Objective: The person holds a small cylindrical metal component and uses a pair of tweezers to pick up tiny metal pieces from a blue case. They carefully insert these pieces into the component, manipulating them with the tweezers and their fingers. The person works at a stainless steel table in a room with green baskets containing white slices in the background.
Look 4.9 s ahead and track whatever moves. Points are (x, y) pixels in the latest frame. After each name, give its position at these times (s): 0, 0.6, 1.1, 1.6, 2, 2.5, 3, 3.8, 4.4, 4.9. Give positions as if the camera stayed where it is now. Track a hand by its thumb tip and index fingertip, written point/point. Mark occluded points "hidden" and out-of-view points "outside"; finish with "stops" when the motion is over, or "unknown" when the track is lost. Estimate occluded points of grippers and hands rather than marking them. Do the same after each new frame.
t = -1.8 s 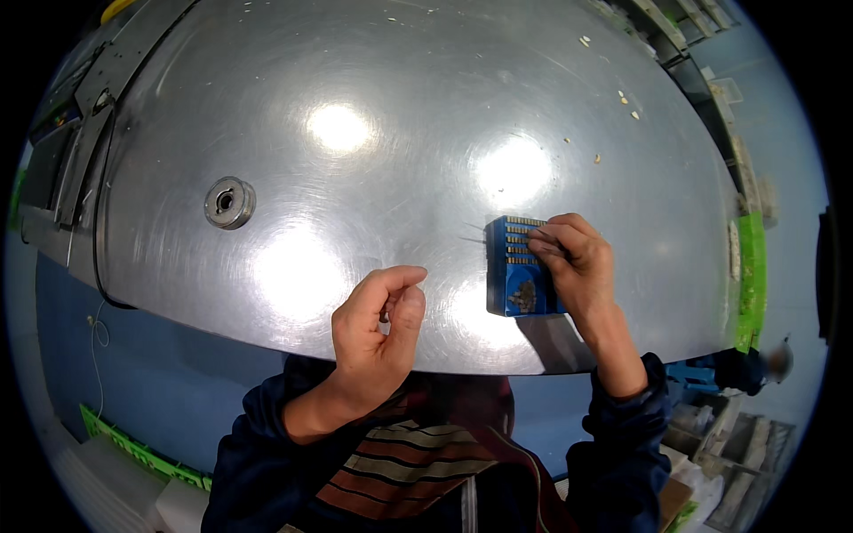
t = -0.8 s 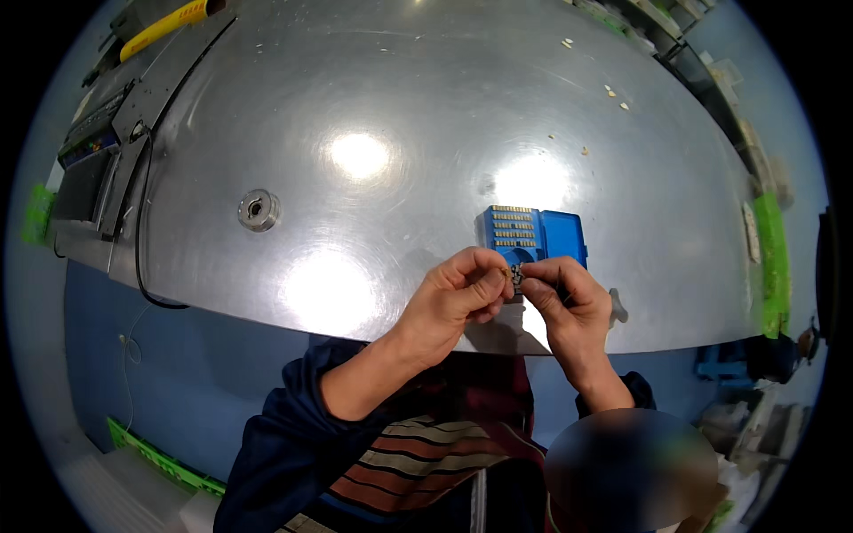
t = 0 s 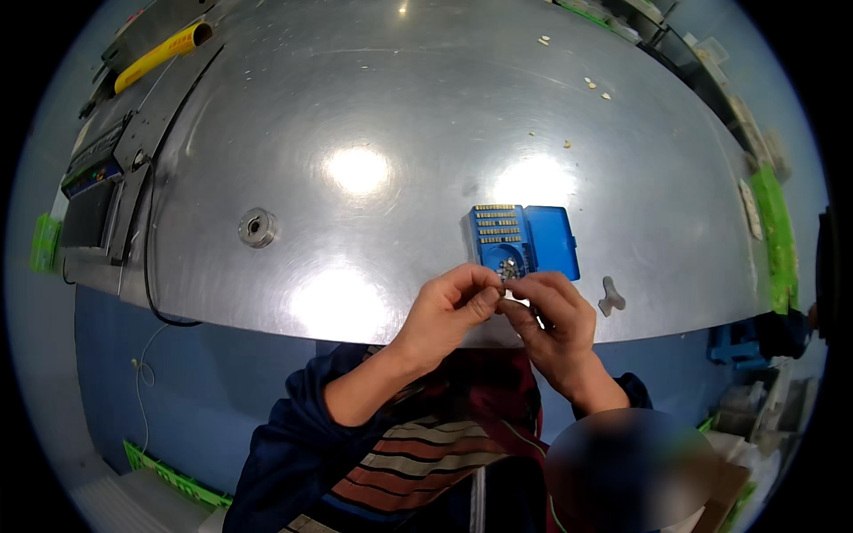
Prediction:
metal tweezers: (525, 305) (553, 347) (550, 342) (546, 345) (546, 341) (557, 308) (553, 311) (582, 322) (545, 287) (561, 280)
small brass type piece: (503, 292) (527, 308) hidden hidden hidden (519, 294) (462, 237) (487, 253) (509, 267) (525, 272)
left hand: (497, 291)/(502, 289) (521, 304)/(526, 312) (519, 314)/(523, 326) (514, 318)/(518, 330) (512, 312)/(519, 322) (511, 299)/(520, 305) (508, 297)/(513, 304) (456, 235)/(455, 233) (505, 250)/(510, 279) (524, 275)/(528, 285)
right hand: (511, 306)/(513, 286) (530, 318)/(536, 304) (531, 322)/(534, 305) (526, 332)/(530, 313) (527, 327)/(528, 305) (528, 303)/(526, 294) (522, 303)/(517, 297) (560, 317)/(556, 310) (522, 281)/(522, 262) (534, 277)/(530, 274)

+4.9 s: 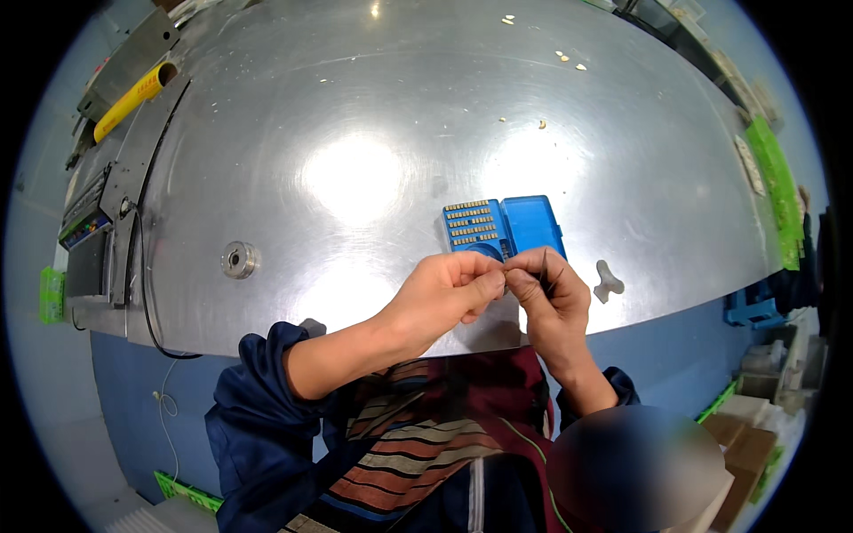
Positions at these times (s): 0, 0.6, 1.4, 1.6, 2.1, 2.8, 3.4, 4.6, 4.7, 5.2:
metal tweezers: (544, 276) (550, 284) (539, 361) (537, 362) (532, 366) (524, 380) (524, 380) (536, 344) (536, 344) (563, 289)
small brass type piece: (504, 272) (501, 268) (510, 331) hidden hidden hidden hidden hidden hidden (520, 294)
left hand: (501, 276)/(508, 285) (499, 265)/(502, 275) (508, 328)/(514, 333) (503, 329)/(512, 337) (497, 339)/(508, 343) (495, 345)/(507, 351) (492, 352)/(505, 354) (496, 332)/(506, 340) (496, 332)/(506, 340) (487, 333)/(506, 343)
right hand: (514, 275)/(509, 274) (514, 277)/(511, 266) (520, 337)/(519, 319) (518, 340)/(517, 321) (516, 350)/(512, 327) (515, 361)/(505, 338) (512, 362)/(506, 338) (514, 349)/(507, 328) (514, 347)/(508, 328) (528, 298)/(526, 285)

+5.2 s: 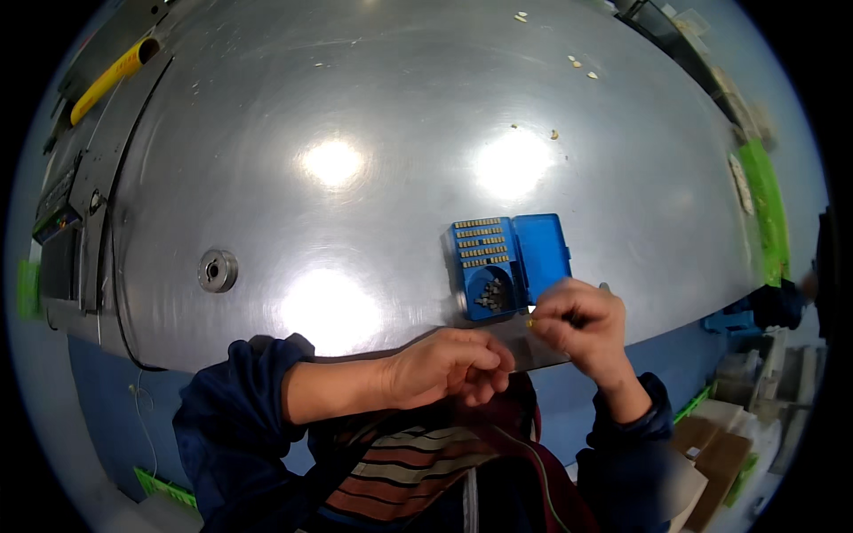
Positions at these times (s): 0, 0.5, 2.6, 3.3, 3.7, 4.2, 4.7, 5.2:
metal tweezers: (574, 320) (595, 280) hidden (531, 345) (529, 372) (527, 373) (506, 250) (490, 255)
small brass type piece: (529, 321) (552, 279) hidden (509, 288) (508, 326) hidden hidden hidden
left hand: (493, 360)/(510, 368) (496, 397)/(504, 402) (472, 246)/(474, 256) (504, 277)/(505, 291) (505, 324)/(504, 329) (492, 314)/(500, 321) (403, 202)/(425, 214) (408, 205)/(427, 217)
right hand: (538, 326)/(537, 312) (556, 280)/(553, 268) (535, 308)/(536, 292) (512, 316)/(516, 301) (518, 336)/(523, 321) (514, 332)/(512, 312) (500, 250)/(495, 235) (500, 248)/(501, 241)

